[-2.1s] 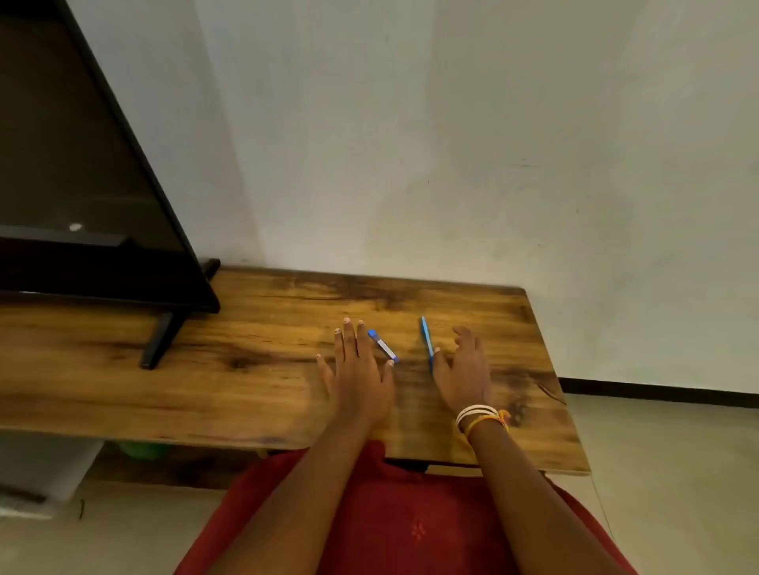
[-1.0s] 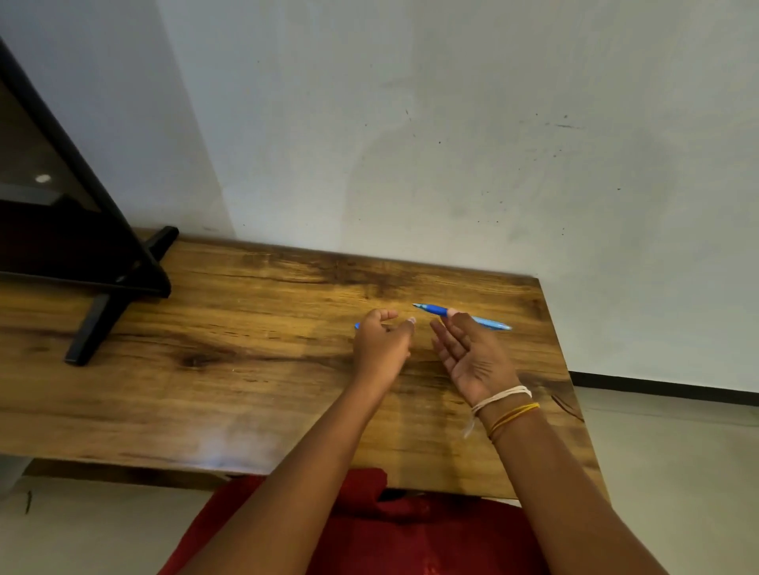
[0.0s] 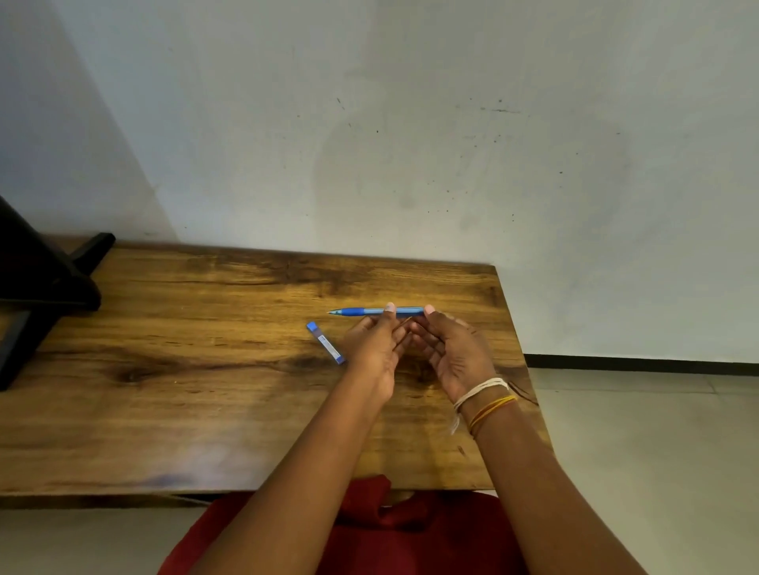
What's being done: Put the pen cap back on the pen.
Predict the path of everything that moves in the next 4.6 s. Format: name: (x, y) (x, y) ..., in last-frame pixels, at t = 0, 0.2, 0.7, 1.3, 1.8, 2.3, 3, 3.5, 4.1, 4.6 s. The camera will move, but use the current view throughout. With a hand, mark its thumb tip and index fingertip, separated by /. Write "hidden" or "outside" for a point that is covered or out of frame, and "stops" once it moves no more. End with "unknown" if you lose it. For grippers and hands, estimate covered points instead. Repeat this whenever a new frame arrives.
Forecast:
blue mechanical pencil: (381, 312) (386, 311) (379, 314) (375, 318) (377, 316) (389, 317) (391, 324) (380, 322) stops
small translucent blue pencil cap: (425, 311) (431, 311) (436, 325) (442, 339) stops
tiny white pencil eraser: hidden hidden (425, 319) (419, 328) (420, 327) (436, 329) (435, 331) (443, 322) (455, 316) (453, 315)
left hand: (396, 307)/(402, 310) (400, 307)/(406, 309) (393, 311)/(399, 311) (387, 314)/(396, 317) (390, 314)/(397, 315) (403, 315)/(409, 315) (404, 321)/(412, 324) (393, 319)/(402, 321) stops
right hand: (424, 308)/(421, 309) (431, 311)/(429, 311) (447, 324)/(450, 321) (443, 334)/(446, 331) (460, 329)/(455, 325) (437, 327)/(434, 326) (436, 329)/(433, 330) (443, 323)/(441, 322) (457, 315)/(458, 318) (461, 315)/(457, 314)

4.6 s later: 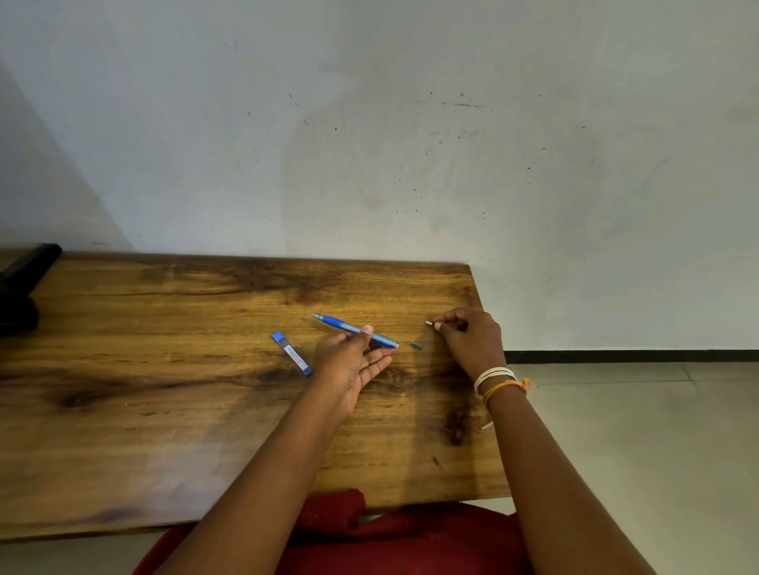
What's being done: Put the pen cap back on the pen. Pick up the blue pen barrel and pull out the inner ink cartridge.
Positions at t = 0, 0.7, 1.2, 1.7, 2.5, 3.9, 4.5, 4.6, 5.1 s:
blue mechanical pencil: (357, 331) (352, 327) (378, 299) stops
pencil lead case with white label: (293, 354) (293, 354) (293, 354) (313, 347) (345, 335) (325, 322) (348, 326) (352, 326) (365, 325)
blue lead case cap: (277, 336) (277, 336) (277, 336) (308, 327) (359, 312) (362, 319) hidden hidden hidden
left hand: (371, 329)/(379, 334) (364, 329)/(365, 331) (345, 322)/(347, 322) (306, 338)/(287, 356) (344, 330)/(340, 315) (331, 315)/(334, 313) (357, 317)/(363, 318) (361, 318)/(365, 319) (373, 318)/(372, 320)
right hand: (438, 322)/(434, 320) (390, 340)/(384, 332) (389, 316)/(397, 313) (373, 321)/(391, 315) (358, 323)/(359, 312) (363, 317)/(358, 316) (432, 337)/(442, 338) (436, 340)/(445, 341) (422, 310)/(415, 318)

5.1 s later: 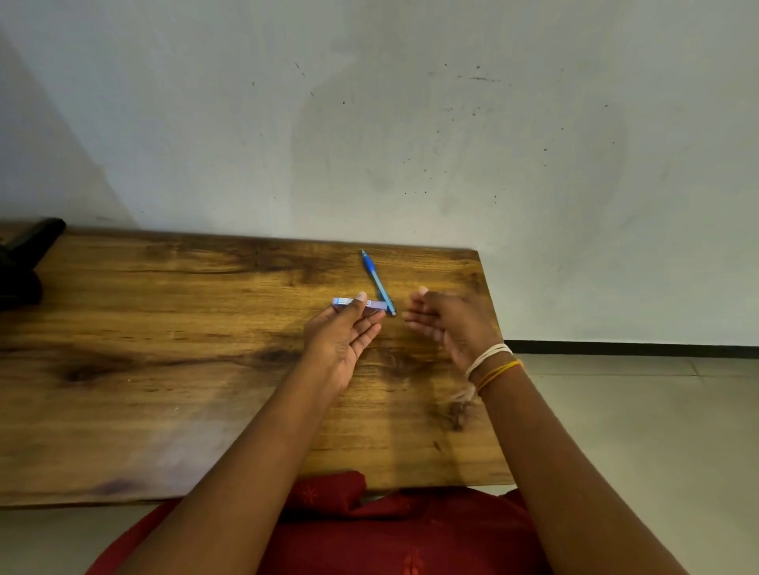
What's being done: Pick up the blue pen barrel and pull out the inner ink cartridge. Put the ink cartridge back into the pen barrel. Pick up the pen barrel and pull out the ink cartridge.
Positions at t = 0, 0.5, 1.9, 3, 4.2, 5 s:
pencil lead case with white label: (359, 303) (356, 301) (335, 302) (354, 293) (344, 330) (345, 331)
left hand: (369, 299)/(368, 300) (364, 296)/(362, 298) (347, 295)/(347, 300) (359, 299)/(358, 291) (350, 319)/(346, 322) (387, 272)/(362, 290)
right hand: (420, 292)/(412, 299) (388, 304)/(370, 310) (382, 298)/(379, 308) (401, 283)/(400, 285) (420, 281)/(418, 284) (438, 277)/(434, 284)

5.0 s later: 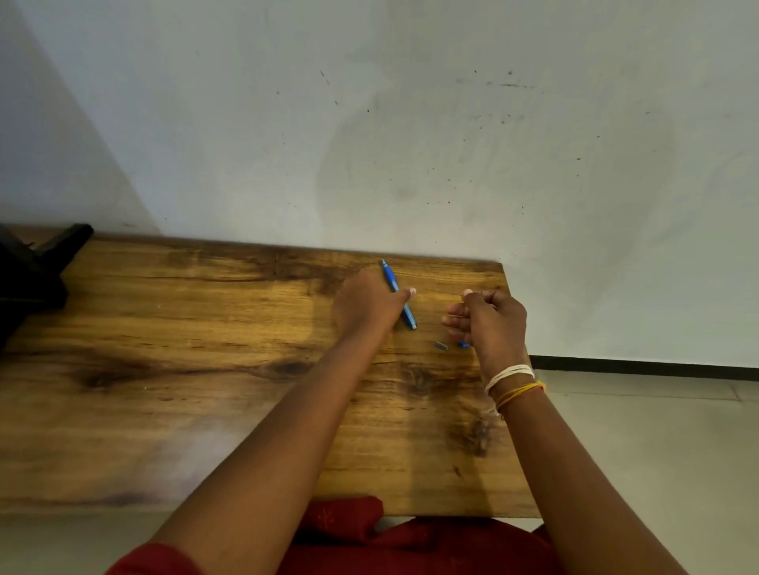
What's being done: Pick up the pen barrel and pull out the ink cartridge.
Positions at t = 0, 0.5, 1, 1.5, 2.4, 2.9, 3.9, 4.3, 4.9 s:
blue mechanical pencil: (398, 294) (399, 274) (350, 303) (350, 279) (345, 278) (341, 279) (350, 278) (365, 273) (411, 299)
thin pencil lead: hidden hidden (415, 295) (401, 272) (390, 275) (388, 277) (392, 275) hidden hidden
left hand: (414, 281)/(388, 299) (403, 266)/(397, 290) (359, 294)/(367, 302) (355, 272)/(373, 278) (354, 271)/(369, 278) (352, 273)/(366, 279) (365, 273)/(377, 278) (371, 271)/(385, 276) (416, 292)/(424, 302)
right hand: (470, 288)/(465, 295) (467, 286)/(464, 293) (428, 287)/(430, 292) (418, 265)/(419, 271) (409, 271)/(410, 275) (404, 273)/(405, 277) (400, 272)/(397, 264) (446, 261)/(431, 266) (460, 315)/(461, 313)

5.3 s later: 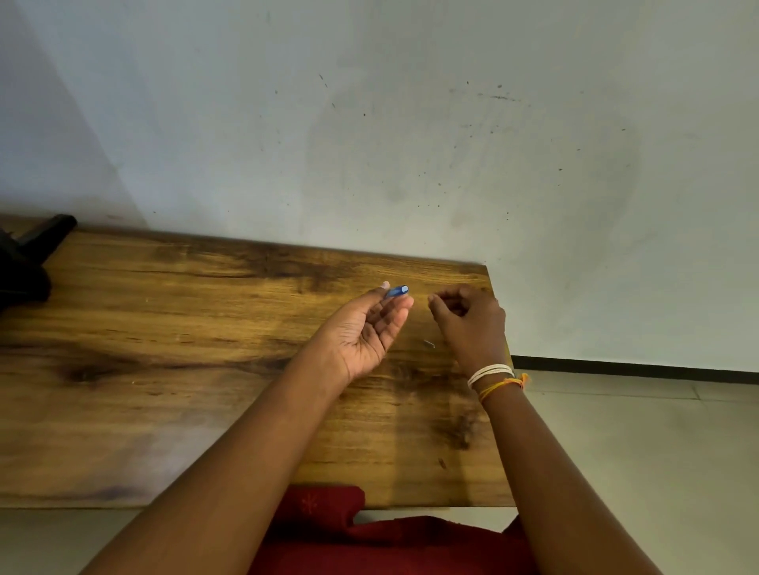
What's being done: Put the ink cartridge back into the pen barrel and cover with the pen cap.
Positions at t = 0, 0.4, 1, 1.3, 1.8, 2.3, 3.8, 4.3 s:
blue mechanical pencil: (393, 293) (361, 287) (364, 286) (364, 286) (355, 289) (352, 281) (356, 296) (356, 294)
small translucent blue pencil cap: (428, 343) (428, 343) (428, 343) (428, 343) (428, 343) (428, 343) hidden (404, 310)
tiny white pencil eraser: (431, 296) (408, 286) (402, 287) (401, 288) (392, 290) (394, 296) (400, 310) (398, 307)
left hand: (396, 287)/(404, 297) (372, 282)/(380, 287) (375, 283)/(384, 286) (374, 283)/(383, 287) (366, 285)/(375, 289) (364, 280)/(364, 280) (369, 295)/(369, 293) (367, 293)/(366, 291)
right hand: (433, 297)/(433, 297) (408, 288)/(409, 278) (406, 285)/(408, 278) (406, 288)/(407, 279) (395, 291)/(396, 283) (397, 294)/(396, 287) (415, 339)/(420, 341) (407, 311)/(406, 302)

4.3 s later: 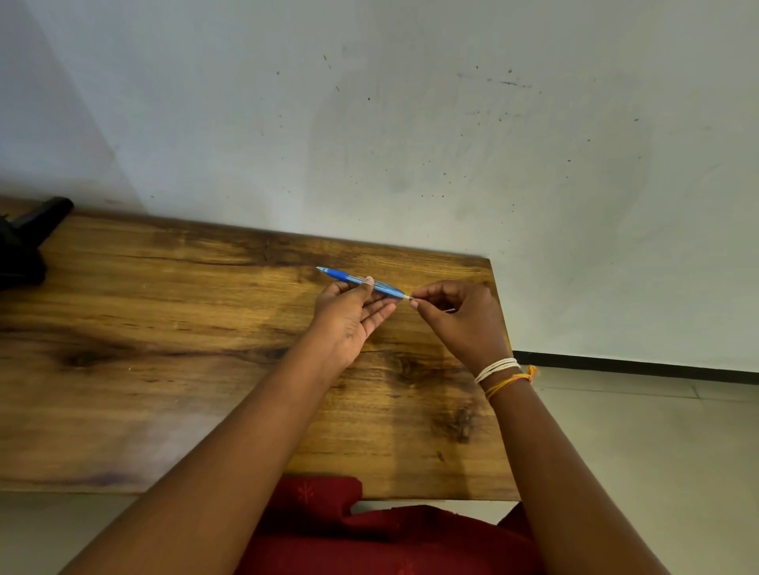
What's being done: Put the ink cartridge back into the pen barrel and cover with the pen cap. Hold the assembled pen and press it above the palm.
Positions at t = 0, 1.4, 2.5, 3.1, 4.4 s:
blue mechanical pencil: (363, 282) (407, 282) (487, 295) (478, 305) (470, 291)
small translucent blue pencil cap: (413, 299) (454, 272) (538, 268) (533, 285) (522, 264)
left hand: (374, 281)/(373, 280) (408, 285)/(408, 289) (325, 273)/(342, 277) (313, 301)/(337, 300) (360, 302)/(389, 324)
right hand: (415, 300)/(414, 291) (435, 273)/(429, 270) (554, 248)/(516, 292) (522, 260)/(515, 303) (520, 241)/(502, 288)

